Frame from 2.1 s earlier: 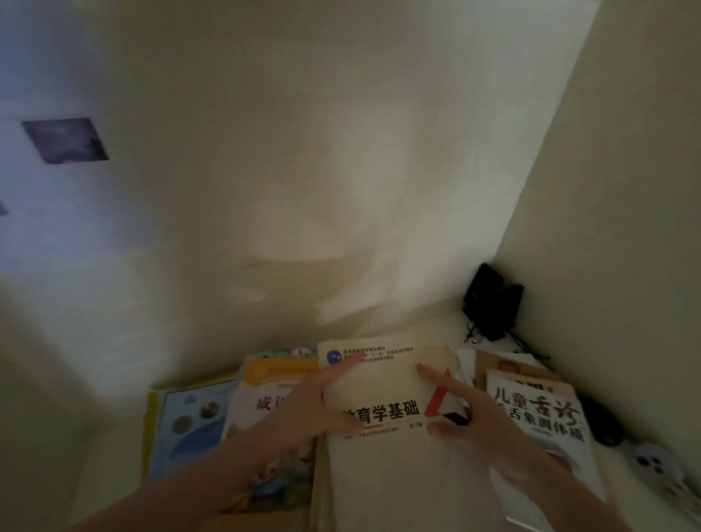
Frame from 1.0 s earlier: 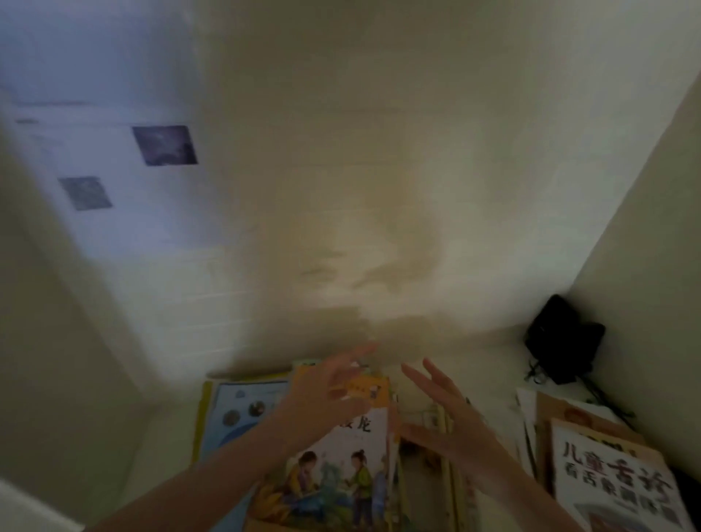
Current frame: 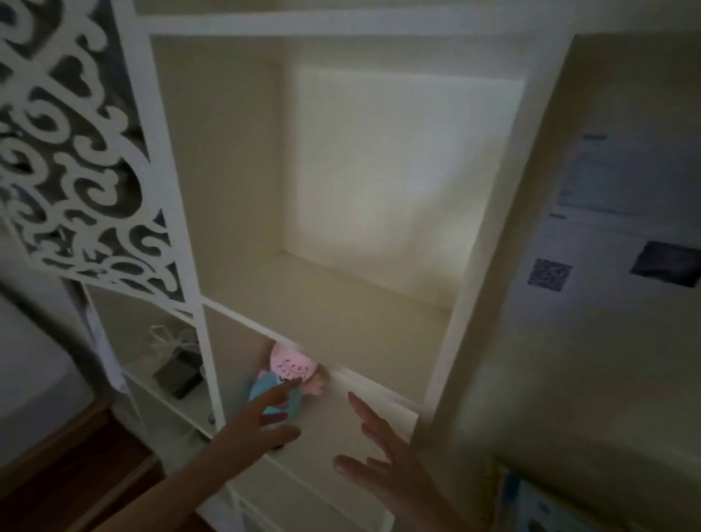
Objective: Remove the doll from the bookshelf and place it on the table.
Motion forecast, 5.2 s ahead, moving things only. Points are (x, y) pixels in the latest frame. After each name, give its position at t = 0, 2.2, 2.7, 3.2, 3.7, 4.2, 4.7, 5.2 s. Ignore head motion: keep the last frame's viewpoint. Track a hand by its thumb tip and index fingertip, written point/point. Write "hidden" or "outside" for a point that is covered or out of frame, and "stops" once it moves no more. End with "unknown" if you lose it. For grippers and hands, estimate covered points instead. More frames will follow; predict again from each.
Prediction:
pink pig plush doll: (283, 384) outside hidden hidden outside outside outside outside
left hand: (314, 433)/(303, 377) outside unknown
right hand: (329, 461)/(350, 392) outside unknown

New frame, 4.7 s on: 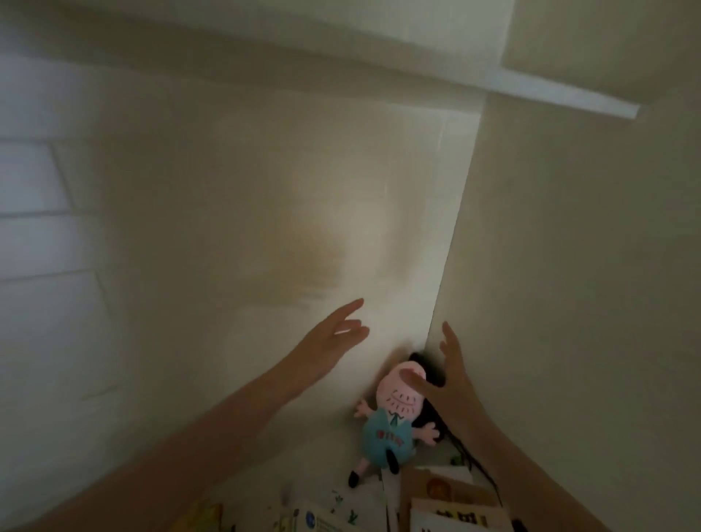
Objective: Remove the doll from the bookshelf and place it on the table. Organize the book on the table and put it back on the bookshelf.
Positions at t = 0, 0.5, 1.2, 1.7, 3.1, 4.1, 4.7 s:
yellow dog plush doll: outside outside outside hidden (476, 442) (460, 428) (460, 428)
stack of books with cream textbook on top: (312, 521) (312, 521) (312, 521) (312, 521) (312, 521) (312, 521) outside
left hand: (368, 325)/(367, 297) (525, 44)/outside outside unknown
right hand: (398, 377)/(437, 322) (447, 167)/(485, 49) outside unknown

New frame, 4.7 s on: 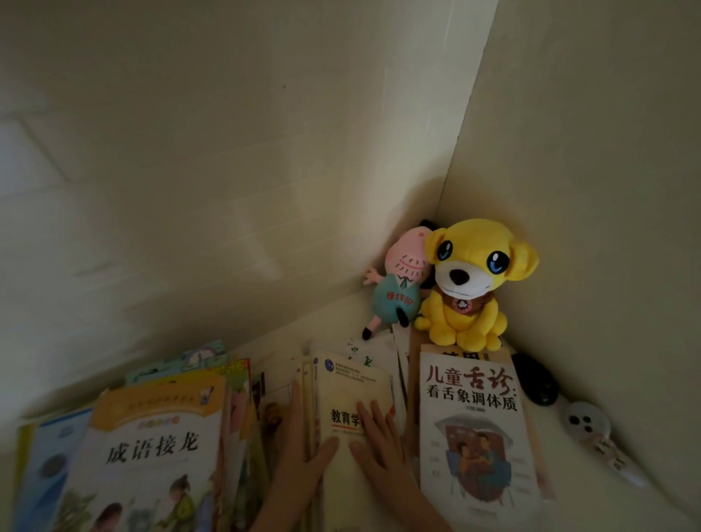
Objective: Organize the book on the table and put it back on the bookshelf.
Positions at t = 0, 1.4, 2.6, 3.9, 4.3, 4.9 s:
stack of books with cream textbook on top: (353, 439) (418, 402) (467, 406) (615, 516) (600, 531) (605, 530)
stack of books with white tongue-diagnosis cover: (478, 437) (478, 437) (478, 437) (474, 441) (468, 442) (464, 440)
left hand: (345, 431)/(300, 375) (377, 398)/(358, 351) (442, 392)/(421, 371) (426, 441)/(425, 418) (418, 442)/(420, 416) (414, 443)/(422, 417)
right hand: (349, 445)/(356, 399) (427, 411)/(440, 376) (488, 395)/(482, 400) (637, 508)/(631, 513) (604, 522)/(609, 526) (526, 453)/(553, 404)

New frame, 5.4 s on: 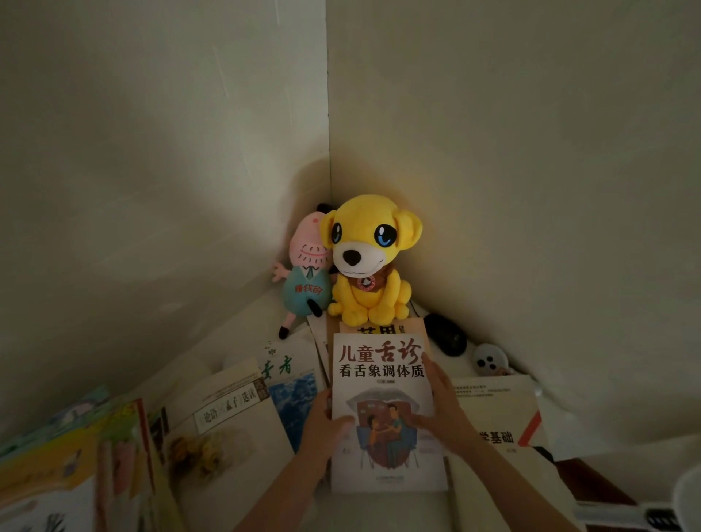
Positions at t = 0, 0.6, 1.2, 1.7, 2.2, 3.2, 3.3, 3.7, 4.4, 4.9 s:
stack of books with white tongue-diagnosis cover: (386, 411) (401, 422) (410, 345) (393, 354) (494, 438) (522, 459) (421, 442) stops
stack of orange idiom storybooks: (49, 488) (49, 488) (49, 488) (49, 488) (49, 488) (49, 488) (49, 488) (49, 488) (49, 488) outside
left hand: (352, 424)/(342, 392) (380, 420)/(352, 388) (369, 368)/(347, 325) (361, 374)/(345, 335) (462, 434)/(449, 381) (388, 395)/(396, 375) (362, 387)/(361, 375) (366, 403)/(364, 381) (120, 441)/(108, 396) outside
right hand: (393, 414)/(424, 355) (424, 435)/(456, 382) (428, 371)/(457, 325) (416, 373)/(442, 337) (503, 442)/(505, 405) (517, 424)/(529, 381) (468, 396)/(475, 357) (404, 362)/(410, 351) (180, 475)/(199, 410) outside/(63, 464)

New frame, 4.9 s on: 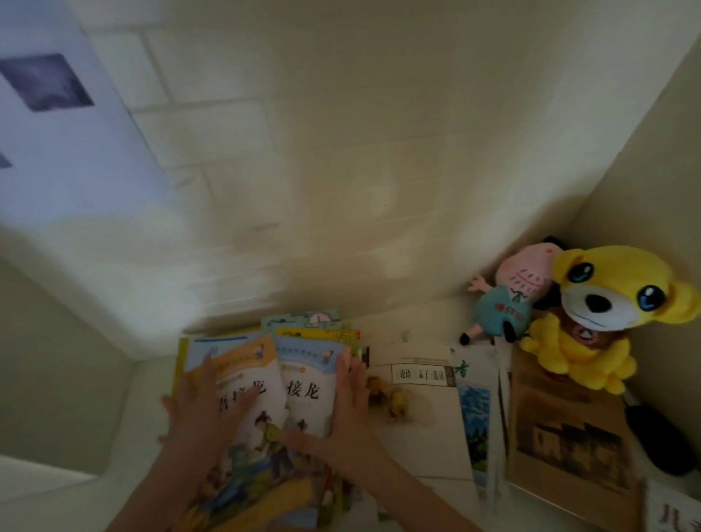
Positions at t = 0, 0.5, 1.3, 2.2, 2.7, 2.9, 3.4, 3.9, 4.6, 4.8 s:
stack of orange idiom storybooks: (243, 428) (287, 422) (317, 426) (317, 404) (312, 348) (307, 366) (316, 381) (317, 381) (316, 377) (320, 362)
left hand: (254, 384)/(207, 351) (265, 388)/(235, 377) (298, 415)/(285, 383) (297, 399)/(278, 351) (286, 364)/(245, 310) (288, 376)/(241, 304) (301, 410)/(236, 316) (300, 411)/(257, 322) (285, 402)/(252, 338) (288, 382)/(280, 334)
right hand: (278, 436)/(339, 348) (326, 441)/(358, 375) (332, 439)/(386, 365) (328, 418)/(386, 340) (336, 372)/(403, 292) (320, 385)/(391, 308) (317, 419)/(372, 348) (331, 404)/(365, 347) (355, 387)/(372, 348) (356, 371)/(374, 329)

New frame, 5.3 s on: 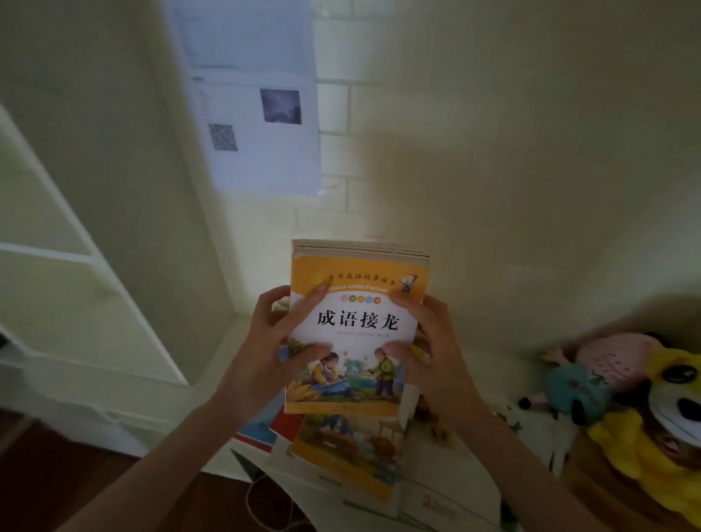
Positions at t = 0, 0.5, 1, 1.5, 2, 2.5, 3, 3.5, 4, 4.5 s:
stack of orange idiom storybooks: (353, 331) (132, 292) outside outside outside outside outside outside outside outside
left hand: (327, 350)/(323, 289) (124, 328)/(75, 254) outside outside outside outside outside outside outside outside
right hand: (387, 342)/(389, 298) (204, 299)/(183, 248) outside outside outside outside outside outside outside outside

